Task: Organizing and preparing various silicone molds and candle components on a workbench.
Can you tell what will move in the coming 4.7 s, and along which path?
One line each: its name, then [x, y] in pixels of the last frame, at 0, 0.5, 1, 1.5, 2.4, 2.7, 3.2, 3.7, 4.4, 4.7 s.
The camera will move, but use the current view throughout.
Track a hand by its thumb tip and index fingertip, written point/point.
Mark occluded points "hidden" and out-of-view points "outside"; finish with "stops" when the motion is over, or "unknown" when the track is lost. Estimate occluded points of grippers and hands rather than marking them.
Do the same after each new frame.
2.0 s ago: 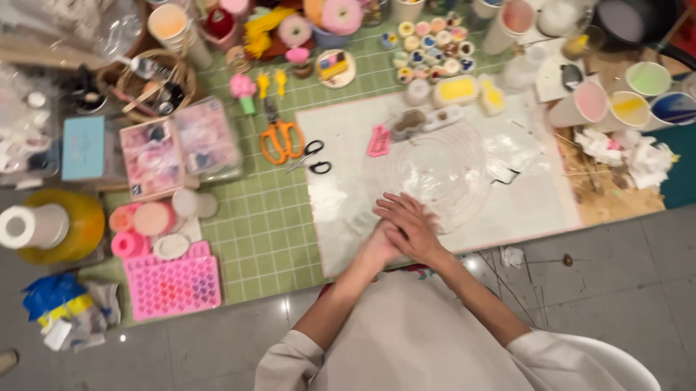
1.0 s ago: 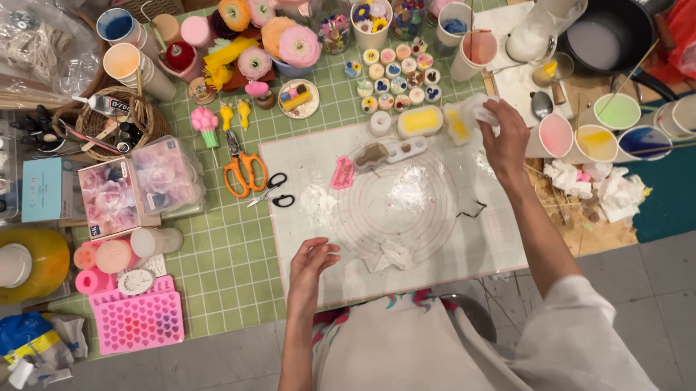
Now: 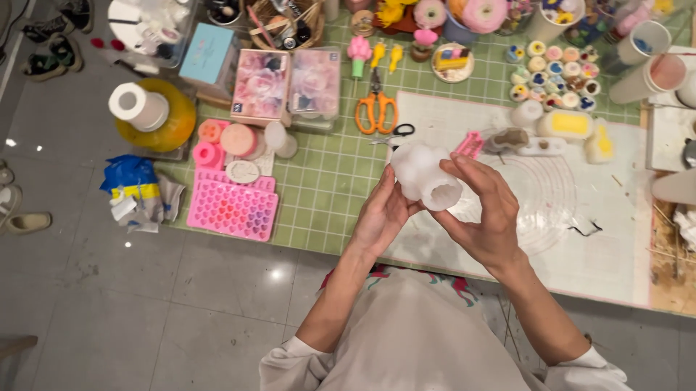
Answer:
large translucent white silicone mold: [424, 176] [306, 182] [234, 165] [224, 165] [223, 166] [232, 170] [230, 156] [290, 165] [288, 167] [280, 167]
left hand: [386, 167]/[416, 156] [313, 178]/[293, 163] [239, 152]/[206, 156] [222, 162]/[179, 165] [295, 145]/[273, 144] [216, 158]/[184, 176] [241, 151]/[207, 157] [286, 172]/[295, 168] [289, 185]/[281, 184] [299, 171]/[262, 162]
right hand: [428, 201]/[457, 161] [374, 231]/[376, 196] [397, 229]/[398, 210] [429, 231]/[428, 228] [486, 248]/[485, 239] [455, 236]/[454, 226] [443, 253]/[444, 244] [435, 257]/[435, 247] [439, 255]/[439, 246] [439, 251]/[438, 244]

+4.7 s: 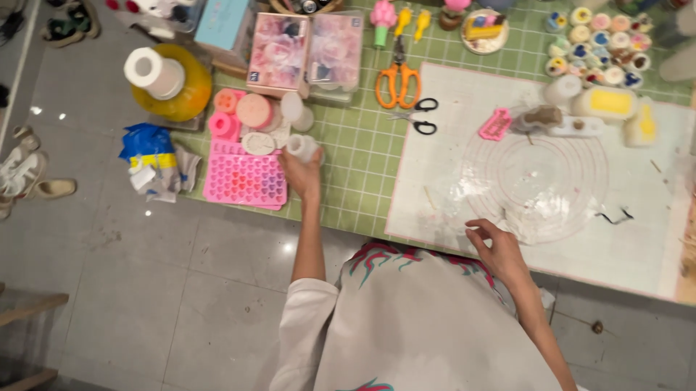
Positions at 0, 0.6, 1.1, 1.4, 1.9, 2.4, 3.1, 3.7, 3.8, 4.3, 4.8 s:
large translucent white silicone mold: [302, 149] [289, 139] stops
translucent mold filled with brown wax: [538, 118] [538, 118] [538, 118] [534, 105] [510, 65] [433, 41] [422, 42] [450, 42] [462, 50] [539, 112] [588, 156]
left hand: [321, 152]/[284, 144] [327, 154]/[322, 161] [517, 132]/[519, 89] [512, 125]/[521, 89] [499, 84]/[480, 52] [424, 59]/[407, 38] [422, 54]/[397, 45] [436, 49]/[419, 40] [446, 60]/[429, 43] [514, 131]/[526, 88] [484, 164]/[478, 164]
right hand: [469, 233]/[469, 225] [486, 235]/[483, 233] [531, 235]/[532, 225] [539, 230]/[538, 221] [534, 216]/[532, 208] [531, 217]/[529, 209] [529, 217]/[526, 211] [521, 214]/[518, 209] [515, 199]/[513, 191] [537, 130]/[526, 122] [590, 170]/[586, 160]

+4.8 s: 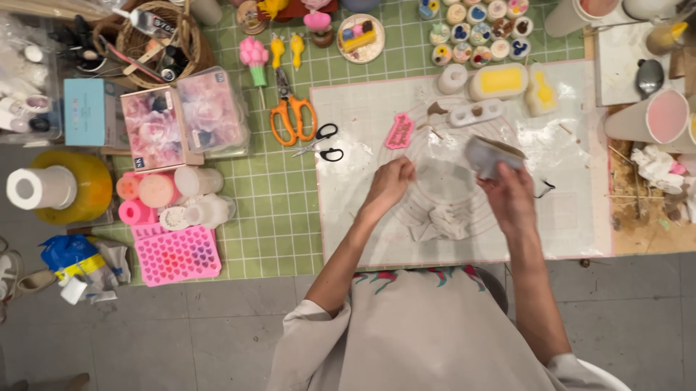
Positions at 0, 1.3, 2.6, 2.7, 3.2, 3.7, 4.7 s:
translucent mold filled with brown wax: [494, 157] [505, 198] [517, 198] [513, 198] [517, 202] [508, 201] [542, 190]
small black scissors: [323, 143] [282, 129] [265, 89] stops
brown wax scrap: [436, 109] [436, 109] [436, 109] [436, 109] [421, 97] hidden hidden
left hand: [410, 170]/[406, 169] [298, 149]/[294, 143] [357, 96]/[354, 77] [384, 105]/[387, 83] [414, 109]/[417, 98] [422, 104]/[422, 99] [480, 201]/[480, 196]
right hand: [504, 167]/[501, 153] [522, 202]/[511, 195] [533, 209]/[522, 199] [529, 208]/[519, 199] [531, 213]/[523, 205] [522, 211]/[512, 203] [556, 205]/[544, 189]

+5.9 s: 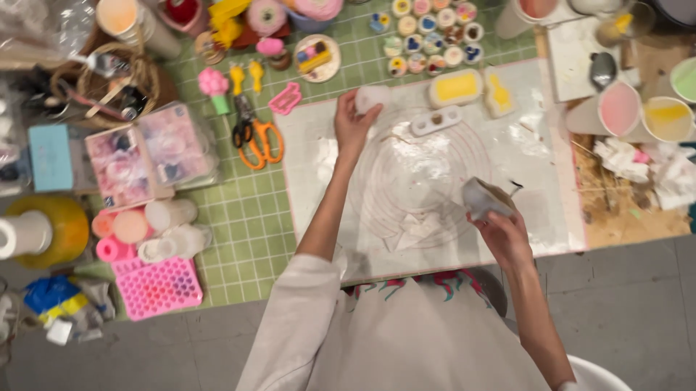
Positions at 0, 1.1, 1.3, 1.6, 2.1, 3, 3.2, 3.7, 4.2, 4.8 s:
translucent mold filled with brown wax: [487, 200] [326, 103] [310, 115] stops
small white cylindrical mold: [371, 101] [276, 230] [288, 224] [347, 239] [325, 268] [342, 249] [334, 262] [344, 247] [326, 272] [316, 276]
left hand: [382, 110]/[362, 92] [295, 232]/[270, 215] [312, 230]/[283, 200] [351, 260]/[336, 241] [317, 258]/[314, 259] [315, 276]/[299, 259] [337, 264]/[327, 258] [280, 243]/[284, 242] [320, 262]/[316, 266] [255, 289]/[249, 277]
right hand: [492, 213]/[486, 187] [331, 127]/[334, 82] [333, 179]/[318, 167] [396, 210]/[365, 204] [351, 246]/[343, 228] [377, 227]/[342, 225] [374, 229]/[347, 222] [377, 228]/[342, 222] [367, 230]/[336, 253] [333, 283]/[323, 234]

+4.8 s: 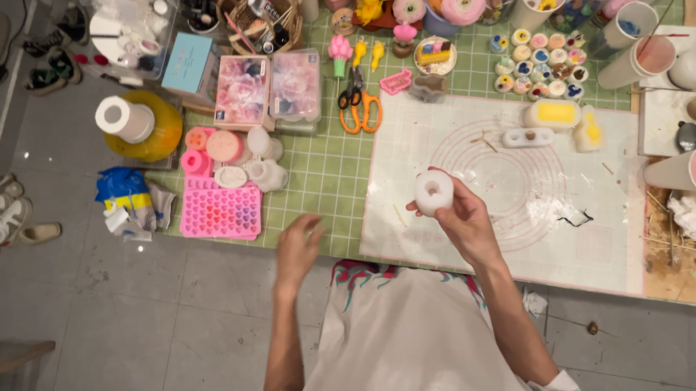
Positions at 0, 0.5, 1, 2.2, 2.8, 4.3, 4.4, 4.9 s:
small white cylindrical mold: [434, 192] [434, 199] [424, 188] [423, 188] [416, 197] [414, 190] [411, 194] [378, 205]
left hand: [320, 232]/[318, 219] [428, 205]/[420, 200] [307, 203]/[305, 207] [332, 191]/[333, 198] [407, 208]/[405, 194] [400, 192]/[397, 178] [397, 189]/[395, 182] [394, 214]/[377, 181]
right hand: [438, 210]/[429, 174] [422, 219]/[430, 176] [420, 205]/[424, 171] [423, 207]/[423, 173] [411, 217]/[416, 180] [418, 198]/[416, 178] [410, 205]/[412, 185] [389, 220]/[388, 194]

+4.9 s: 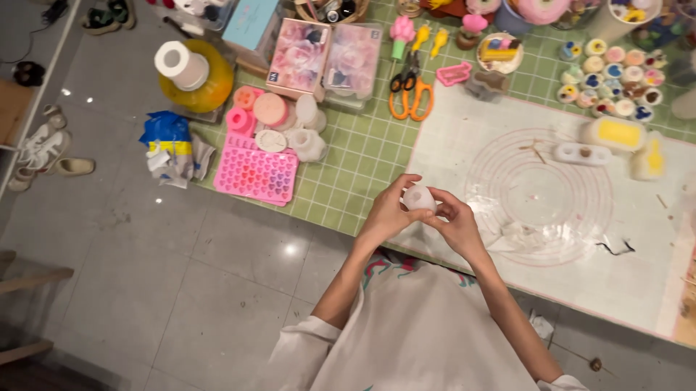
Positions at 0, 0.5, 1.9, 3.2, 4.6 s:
small white cylindrical mold: [419, 200] hidden [340, 113] stops
crumpled white tissue: [511, 236] [472, 238] [435, 242] hidden [522, 239]
left hand: [430, 212]/[419, 176] [338, 136]/[340, 118] [350, 224]/[352, 221] [382, 287]/[384, 282] [508, 164]/[510, 152]
right hand: [422, 217]/[426, 191] [465, 223]/[466, 232] [441, 259]/[431, 255] [463, 250]/[460, 235] [563, 258]/[590, 247]

